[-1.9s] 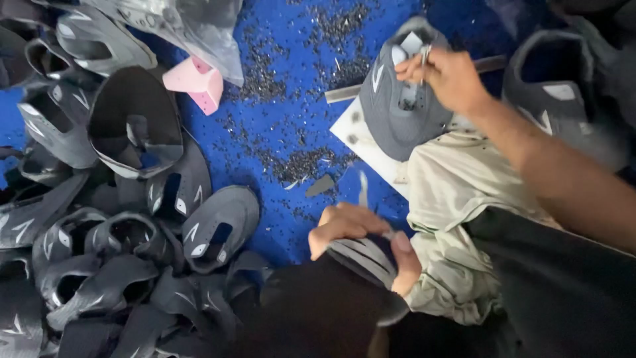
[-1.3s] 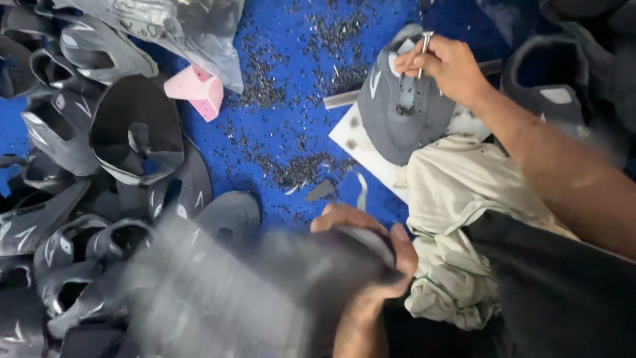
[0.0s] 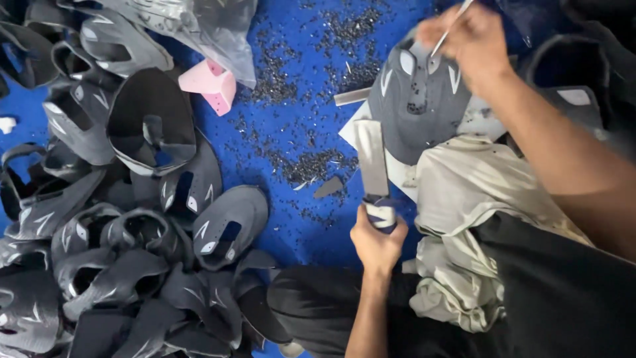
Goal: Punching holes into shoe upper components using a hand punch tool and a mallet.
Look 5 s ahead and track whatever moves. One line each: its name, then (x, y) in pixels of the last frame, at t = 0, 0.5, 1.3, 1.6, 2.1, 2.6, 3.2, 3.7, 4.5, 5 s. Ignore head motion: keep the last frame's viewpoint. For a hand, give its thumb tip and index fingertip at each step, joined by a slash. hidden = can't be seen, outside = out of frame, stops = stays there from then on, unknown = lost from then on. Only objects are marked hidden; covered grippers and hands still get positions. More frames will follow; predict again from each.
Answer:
flat metal bar mallet with wrapped handle: (375, 179) (313, 326) (347, 265) (348, 166) (378, 163) (383, 142) (349, 202) (356, 248) stops
thin metal hole punch: (450, 28) (398, 93) (395, 94) (407, 63) (407, 58) (400, 78) (401, 64) (486, 48) (482, 65) (493, 65)
grey shoe upper with white markings: (417, 99) (417, 99) (417, 99) (417, 99) (417, 99) (417, 99) (417, 99) (417, 99) outside (110, 282)
long thin metal strip: (422, 82) (422, 82) (422, 82) (422, 82) (422, 82) (422, 82) (422, 82) (422, 82) (406, 85) (414, 87)
left hand: (399, 214)/(382, 208) (387, 267)/(338, 257) (385, 204)/(368, 204) (388, 204)/(366, 204) (400, 198)/(380, 193) (400, 189)/(380, 179) (387, 163)/(366, 163) (363, 202)/(338, 186) (373, 124)/(351, 105) (378, 120)/(357, 105)
right hand: (443, 20)/(445, 25) (393, 95)/(387, 100) (388, 100)/(383, 96) (401, 59)/(398, 66) (400, 57)/(399, 63) (403, 81)/(387, 75) (396, 67)/(390, 62) (465, 56)/(463, 42) (467, 74)/(484, 63) (477, 71)/(493, 63)

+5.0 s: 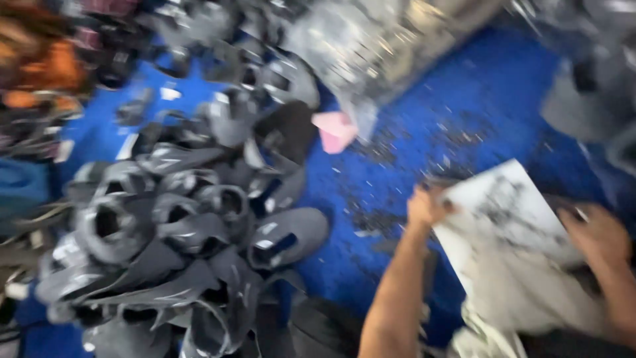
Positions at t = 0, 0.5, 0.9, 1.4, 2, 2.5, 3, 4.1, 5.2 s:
thin metal hole punch: (581, 215) (575, 228) (578, 202) (577, 134) (559, 170) (545, 197) hidden (540, 327) (551, 305)
grey shoe upper with white markings: (586, 99) (586, 99) (586, 99) (558, 147) (517, 223) (511, 193) (500, 205) stops
cream cloth: (527, 303) (527, 303) (527, 303) (527, 303) (527, 303) (527, 303) (527, 303) (532, 328) (531, 334)
left hand: (459, 209)/(444, 189) (456, 214)/(443, 192) (455, 215)/(443, 193) (456, 223)/(427, 185) (475, 219)/(474, 205) (456, 198)/(484, 185) (472, 275)/(493, 251) outside/(510, 355) (556, 318)/(553, 307)
right hand: (564, 213)/(581, 213) (553, 229)/(573, 227) (558, 200)/(574, 192) (554, 139)/(567, 137) (529, 251)/(528, 213) (556, 214)/(537, 175) (525, 263)/(507, 234) (528, 344)/(516, 333) (542, 319)/(531, 314)

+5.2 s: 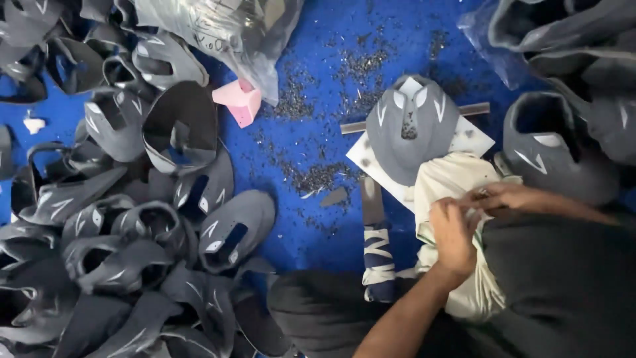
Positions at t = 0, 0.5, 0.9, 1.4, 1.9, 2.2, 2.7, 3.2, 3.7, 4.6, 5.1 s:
flat metal bar mallet with wrapped handle: (377, 239) (377, 239) (377, 239) (375, 221) (376, 196) (367, 258) (364, 180) (390, 163) (407, 148) (361, 163) (377, 174)
thin metal hole punch: (479, 196) (486, 208) (487, 160) (415, 116) (413, 119) (420, 134) (422, 106) (431, 88) (427, 111) (427, 83) (438, 72)
cream cloth: (461, 231) (461, 222) (468, 217) (457, 215) stops
left hand: (477, 208)/(473, 200) (473, 251)/(478, 223) (466, 246)/(474, 214) (393, 255)/(358, 231) (403, 253)/(370, 224) (417, 208)/(396, 201) (407, 216)/(385, 209) (411, 205)/(391, 198) (421, 195)/(398, 185) (410, 197)/(388, 193) (400, 210)/(382, 206)
right hand: (475, 210)/(467, 210) (475, 227)/(475, 222) (468, 168)/(466, 167) (409, 115)/(407, 117) (410, 126)/(410, 127) (416, 135)/(403, 132) (417, 106)/(411, 112) (422, 90)/(418, 100) (420, 106)/(412, 110) (423, 78)/(420, 85) (431, 69)/(429, 78)

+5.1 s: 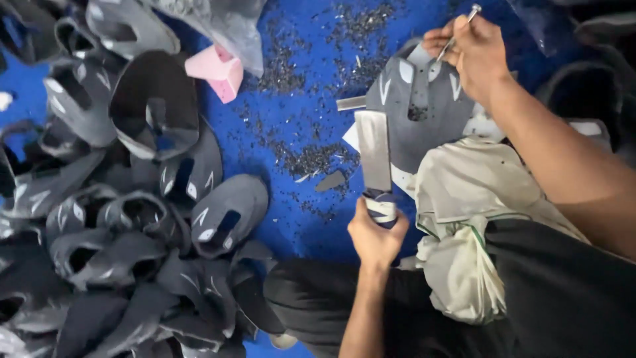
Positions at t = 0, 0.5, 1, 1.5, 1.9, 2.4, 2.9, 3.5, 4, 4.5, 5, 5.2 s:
flat metal bar mallet with wrapped handle: (376, 169) (325, 325) (306, 212) (350, 169) (384, 154) (382, 144) (368, 195) (376, 243) stops
thin metal hole punch: (456, 36) (403, 90) (409, 81) (410, 68) (412, 76) (413, 67) (409, 63) (475, 57) outside (523, 42) (470, 89) (470, 110)
grey shoe upper with white markings: hidden hidden hidden hidden hidden hidden hidden outside outside (415, 174) (428, 86) (419, 100)
left hand: (401, 209)/(382, 202) (390, 249)/(352, 241) (395, 218)/(366, 218) (398, 207)/(367, 198) (404, 195)/(382, 189) (401, 187)/(378, 176) (399, 173)/(370, 160) (375, 129)/(350, 126) (306, 179)/(316, 168) (379, 151)/(376, 150) (380, 126)/(402, 107) (393, 162)/(416, 134)
right hand: (448, 32)/(444, 44) (396, 96)/(391, 99) (405, 76)/(399, 83) (405, 66)/(401, 74) (409, 72)/(404, 74) (406, 72)/(400, 74) (402, 71)/(399, 69) (458, 62)/(461, 50) outside (460, 139)/(440, 142) (484, 95)/(450, 63) (466, 146)/(442, 113)

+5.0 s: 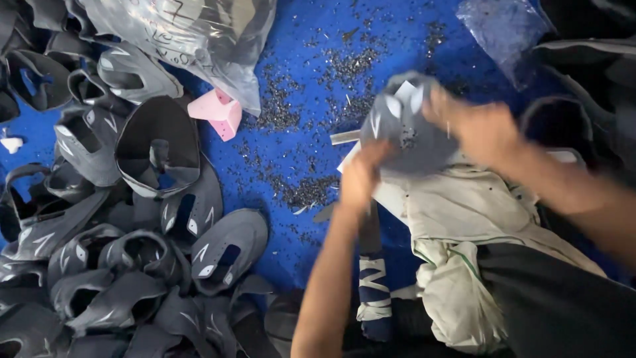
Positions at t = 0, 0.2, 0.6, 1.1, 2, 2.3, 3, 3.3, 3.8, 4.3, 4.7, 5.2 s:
flat metal bar mallet with wrapped handle: (373, 268) (373, 268) (373, 268) (373, 268) (373, 268) (371, 248) (405, 188) (367, 205) (396, 181) (399, 175) (336, 311) (285, 246)
thin metal hole punch: (448, 127) (451, 146) (455, 174) (460, 210) (445, 130) (419, 128) (416, 120) (414, 116) (416, 128) (416, 117) (417, 108) (422, 94)
grey shoe upper with white markings: (409, 127) (402, 140) stops
left hand: (370, 163)/(389, 146) (385, 196)/(404, 169) (402, 218)/(411, 189) (446, 246)/(433, 218) (404, 267)/(381, 242) (387, 269)/(354, 253) (415, 233)/(391, 225) (398, 242)/(378, 240) (410, 225)/(390, 219) (413, 222)/(389, 213) (407, 234)/(374, 222) (401, 232)/(369, 228)
right hand: (462, 132)/(428, 106) (452, 178)/(426, 149) (446, 180)/(428, 154) (454, 220)/(449, 210) (434, 145)/(427, 141) (411, 132)/(407, 134) (417, 152)/(404, 147) (412, 114)/(406, 121) (414, 137)/(401, 132) (410, 131)/(405, 131) (409, 111)/(407, 113) (415, 91)/(414, 96)

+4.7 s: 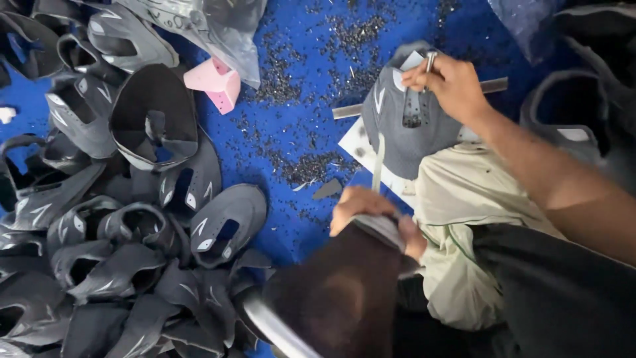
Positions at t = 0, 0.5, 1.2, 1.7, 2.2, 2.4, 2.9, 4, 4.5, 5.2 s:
flat metal bar mallet with wrapped handle: (333, 288) (290, 220) (338, 191) (372, 167) (375, 156) (310, 211) (318, 195) (371, 218) (384, 253) (384, 253)
thin metal hole punch: (428, 71) (435, 54) (400, 95) (401, 99) (403, 97) (406, 70) (408, 65) (467, 16) (490, 30) (461, 183)
grey shoe upper with white markings: (412, 111) (412, 111) (412, 111) (412, 111) (412, 111) (412, 111) (412, 111) (412, 111) (424, 57) hidden
left hand: (411, 208)/(376, 195) (405, 206)/(371, 202) (392, 229)/(362, 220) (399, 201)/(380, 198) (402, 194)/(380, 188) (395, 204)/(365, 196) (398, 199)/(367, 193) (391, 251)/(366, 247) (381, 73)/(360, 66) (438, 182)/(379, 143)
right hand: (419, 73)/(417, 76) (428, 50)/(426, 56) (394, 98)/(389, 101) (398, 101)/(391, 99) (401, 99)/(393, 95) (399, 68)/(397, 74) (402, 62)/(399, 67) (455, 22)/(445, 28) (473, 34)/(470, 26) (453, 176)/(436, 160)

